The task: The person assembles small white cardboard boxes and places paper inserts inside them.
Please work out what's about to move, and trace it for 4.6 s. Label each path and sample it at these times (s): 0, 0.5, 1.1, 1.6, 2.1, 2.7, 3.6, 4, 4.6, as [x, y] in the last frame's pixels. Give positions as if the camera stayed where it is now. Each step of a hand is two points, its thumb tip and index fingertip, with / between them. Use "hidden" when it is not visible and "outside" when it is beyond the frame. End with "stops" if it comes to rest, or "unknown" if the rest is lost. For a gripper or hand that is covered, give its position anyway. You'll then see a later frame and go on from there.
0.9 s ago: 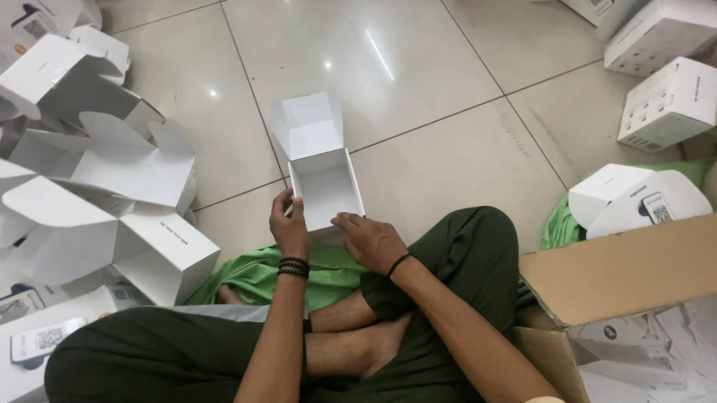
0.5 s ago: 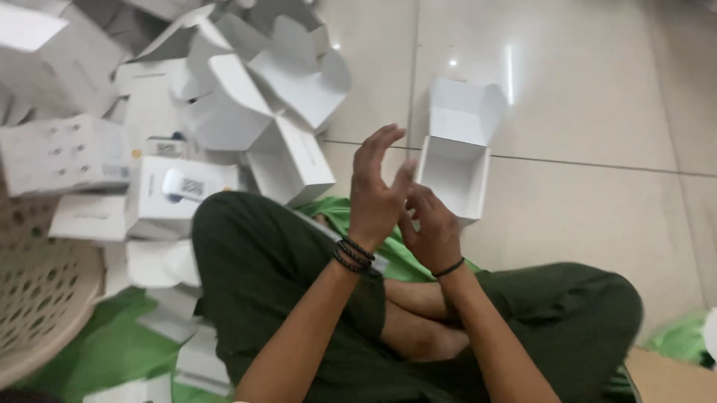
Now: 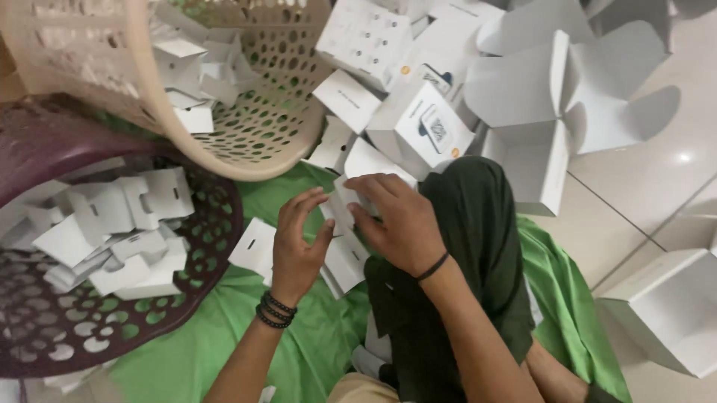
folded white cardboard insert with slots: [255, 247] [258, 229] [643, 187] [601, 215] stops
left hand: [333, 224]/[326, 200] [281, 252]/[274, 229] [586, 220]/[617, 215] outside outside outside outside outside outside
right hand: [354, 210]/[351, 186] [314, 235]/[310, 207] [646, 306]/[665, 297] outside outside outside outside outside outside

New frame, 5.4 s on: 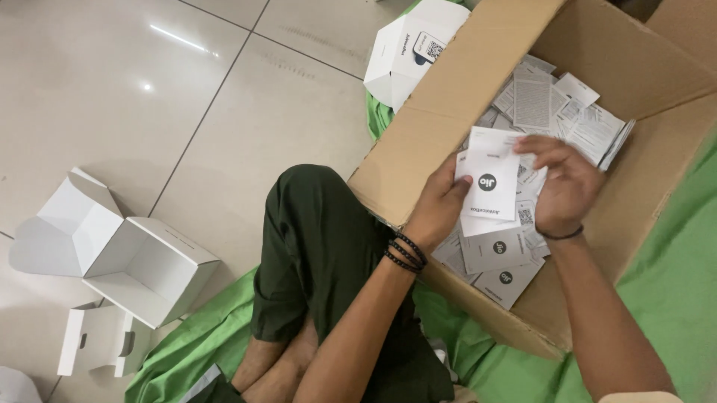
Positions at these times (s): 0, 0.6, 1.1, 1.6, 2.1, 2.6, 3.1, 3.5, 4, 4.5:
folded white cardboard insert with slots: [103, 340] [103, 340] [103, 340] [103, 340] [103, 340] [116, 347] [91, 314] [141, 293] [98, 335] hidden
white leaflet with QR code: [482, 222] [429, 205] [250, 300] hidden hidden hidden hidden hidden hidden hidden
white Jio logo booklet: [492, 176] [397, 152] [201, 246] [140, 286] [174, 265] [143, 312] hidden hidden hidden hidden
small white sachet: hidden [516, 145] [194, 270] hidden hidden hidden hidden hidden hidden hidden
left hand: [472, 173]/[479, 159] [378, 170]/[381, 145] [203, 263]/[197, 237] [121, 293]/[128, 274] [150, 299]/[113, 308] [104, 352]/[79, 349] [87, 310]/[44, 307] [130, 292]/[121, 284] [70, 401]/[60, 389] outside
right hand: [544, 173]/[529, 170] [511, 151]/[513, 132] [219, 268]/[203, 282] [142, 297]/[123, 268] [179, 269]/[169, 241] [150, 292]/[107, 274] [184, 269]/[165, 242] [191, 276]/[167, 249] [126, 324]/[83, 310] outside

